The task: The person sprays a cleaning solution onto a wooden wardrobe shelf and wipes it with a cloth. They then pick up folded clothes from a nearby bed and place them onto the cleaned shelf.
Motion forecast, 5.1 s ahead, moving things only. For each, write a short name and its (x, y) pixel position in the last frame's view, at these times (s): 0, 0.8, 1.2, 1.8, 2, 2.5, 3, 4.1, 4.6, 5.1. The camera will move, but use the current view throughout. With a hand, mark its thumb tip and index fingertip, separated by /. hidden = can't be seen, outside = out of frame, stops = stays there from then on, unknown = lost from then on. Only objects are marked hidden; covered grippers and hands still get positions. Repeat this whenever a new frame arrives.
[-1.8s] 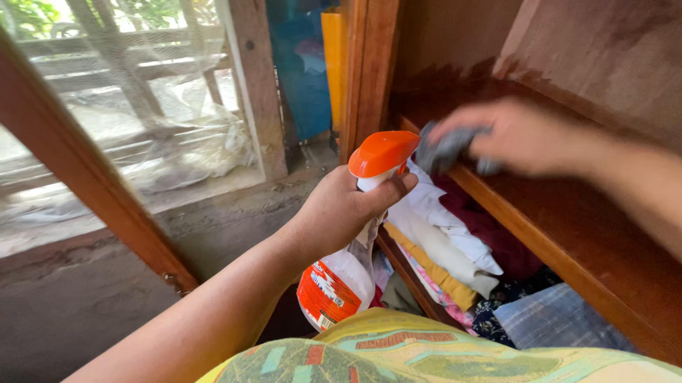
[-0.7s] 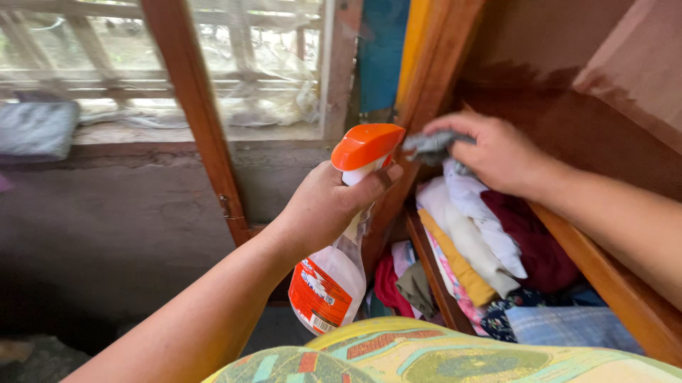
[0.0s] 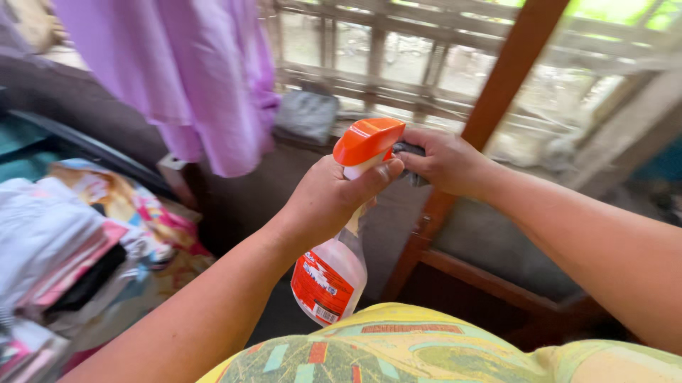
spray bottle with orange trigger head: (343, 234) (266, 195) (325, 198) (470, 236) (502, 232) (555, 247) outside outside outside outside
crumpled dark gray rag: (411, 162) (386, 120) stops
folded light blue-gray cloth: (307, 115) (315, 108) (401, 158) (579, 258) outside (622, 268) outside hidden hidden hidden
left hand: (394, 171)/(391, 177) (308, 137)/(307, 151) (373, 145)/(375, 151) (567, 191)/(551, 200) (605, 191)/(582, 201) outside/(652, 224) outside unknown
right hand: (399, 160)/(390, 147) (326, 132)/(322, 127) (402, 162)/(397, 156) (624, 237)/(599, 226) outside (633, 288)/(604, 285) outside unknown

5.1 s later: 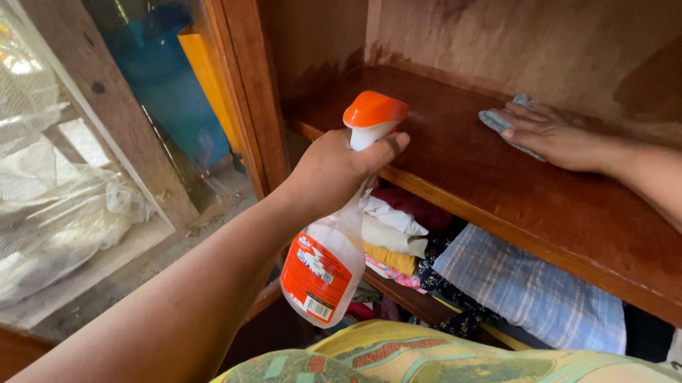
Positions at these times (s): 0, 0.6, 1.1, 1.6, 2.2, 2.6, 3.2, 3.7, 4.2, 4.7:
spray bottle with orange trigger head: (338, 223) (328, 238) (321, 236) (318, 238) (298, 241) (303, 243) (305, 247) (312, 220) (306, 227) (297, 242)
folded light blue-gray cloth: (505, 120) (491, 104) (420, 123) (400, 100) (433, 72) (355, 101) (454, 108) (443, 69) (403, 141) (373, 92)
left hand: (400, 145)/(376, 174) (387, 171)/(377, 173) (370, 166)/(365, 173) (367, 172)/(366, 180) (347, 172)/(340, 186) (351, 178)/(348, 186) (353, 182)/(347, 188) (341, 140)/(333, 155) (331, 141)/(326, 157) (331, 160)/(325, 178)
right hand: (512, 138)/(502, 113) (497, 103)/(493, 105) (434, 146)/(418, 118) (399, 116)/(392, 108) (424, 80)/(422, 66) (352, 127)/(338, 106) (473, 134)/(450, 109) (431, 90)/(424, 71) (425, 169)/(395, 142) (376, 115)/(366, 98)

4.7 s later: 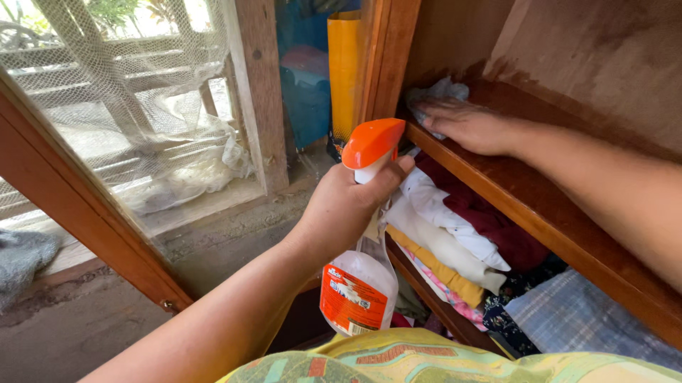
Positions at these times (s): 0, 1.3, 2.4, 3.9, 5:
spray bottle with orange trigger head: (360, 239) (459, 270) (543, 319) (594, 314) (558, 322)
folded light blue-gray cloth: (435, 101) (609, 193) outside outside (633, 166)
left hand: (406, 164)/(393, 181) (544, 227)/(513, 234) (646, 299)/(598, 281) outside/(655, 289) (660, 285)/(614, 272)
right hand: (436, 124)/(426, 107) (631, 230)/(605, 192) outside outside/(680, 222) (608, 182)/(593, 166)

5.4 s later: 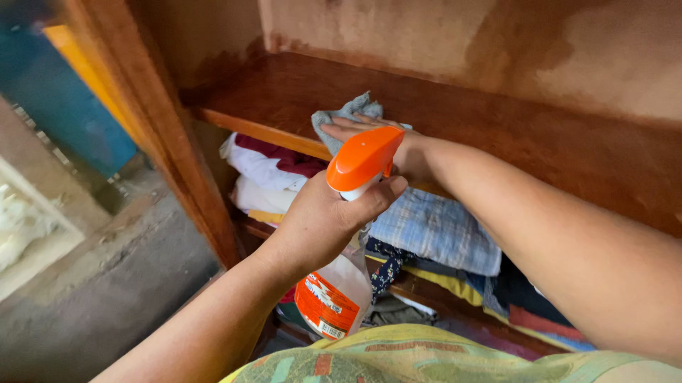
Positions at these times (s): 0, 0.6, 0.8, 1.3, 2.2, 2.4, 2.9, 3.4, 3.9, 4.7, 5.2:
spray bottle with orange trigger head: (343, 243) (383, 258) (397, 257) (411, 263) (415, 256) (420, 252) (421, 256) (425, 261) (421, 261) (422, 260) (417, 268)
folded light blue-gray cloth: (347, 119) (587, 204) outside outside outside outside outside (618, 176) outside outside (589, 205)
left hand: (399, 189)/(382, 200) (452, 222)/(445, 211) (469, 223)/(456, 221) (496, 232)/(474, 232) (506, 226)/(487, 221) (508, 224)/(491, 220) (510, 224)/(492, 221) (511, 232)/(494, 233) (510, 237)/(489, 239) (505, 239)/(485, 238) (501, 247)/(491, 244)
right hand: (357, 177)/(327, 126) (582, 241)/(578, 207) outside outside outside outside outside (574, 184)/(574, 168) (639, 195)/(645, 182) outside/(681, 163) (561, 219)/(564, 197)

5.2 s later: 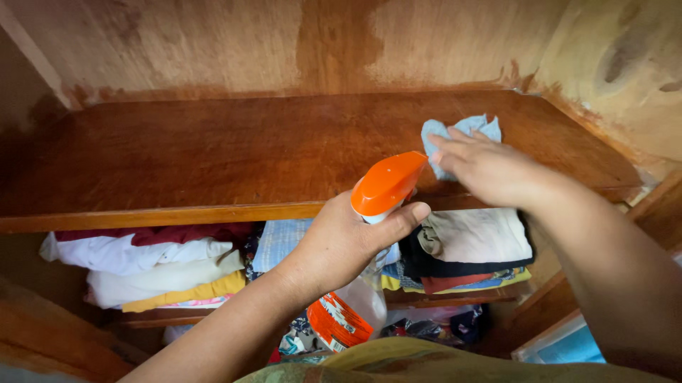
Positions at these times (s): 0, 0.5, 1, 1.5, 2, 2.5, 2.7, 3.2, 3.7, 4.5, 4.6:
spray bottle with orange trigger head: (358, 266) (352, 261) (350, 263) (340, 276) (309, 306) (283, 306) (208, 322) (205, 355) (235, 347) (334, 270) (345, 259)
folded light blue-gray cloth: (456, 138) (575, 159) (570, 139) (478, 131) (478, 108) (298, 142) (280, 275) (332, 122) (415, 133) (503, 134) (508, 135)
left hand: (422, 213)/(410, 210) (415, 211)/(405, 202) (418, 213)/(406, 209) (405, 219)/(390, 219) (353, 229)/(335, 237) (308, 247)/(301, 227) (222, 257)/(213, 228) (230, 264)/(220, 248) (268, 255)/(257, 248) (405, 187)/(391, 184) (418, 183)/(402, 181)
right hand: (443, 159)/(436, 138) (551, 166)/(567, 153) (549, 141)/(567, 142) (442, 152)/(449, 124) (471, 120)/(458, 108) (297, 180)/(274, 146) (310, 246)/(268, 268) (280, 172)/(285, 120) (418, 146)/(409, 122) (498, 145)/(494, 123) (499, 146)/(495, 122)

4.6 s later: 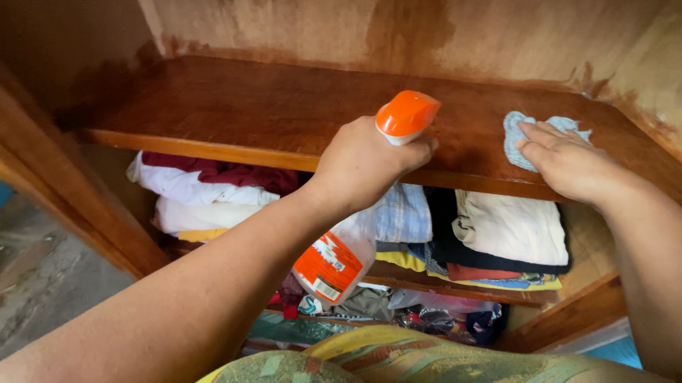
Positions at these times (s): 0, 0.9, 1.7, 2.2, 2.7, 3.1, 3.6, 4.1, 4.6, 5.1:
spray bottle with orange trigger head: (353, 210) (368, 218) (357, 237) (355, 232) (329, 242) (319, 238) (316, 238) (329, 241) (327, 250) (328, 251)
folded light blue-gray cloth: (535, 137) (495, 139) (489, 141) (543, 105) (484, 127) (475, 138) (372, 121) (487, 125) (455, 127) (425, 124)
left hand: (431, 146)/(417, 148) (465, 150)/(443, 150) (456, 176)/(433, 180) (438, 161)/(422, 156) (406, 169)/(397, 159) (380, 167)/(367, 144) (369, 174)/(357, 159) (384, 195)/(381, 156) (385, 208)/(382, 168) (387, 209)/(382, 169)
right hand: (524, 145)/(525, 124) (557, 111)/(488, 100) (565, 115)/(490, 100) (641, 59)/(544, 58) (440, 143)/(448, 117) (469, 149)/(467, 127) (369, 164)/(344, 134) (473, 131)/(466, 113) (451, 143)/(440, 116) (426, 148)/(414, 123)

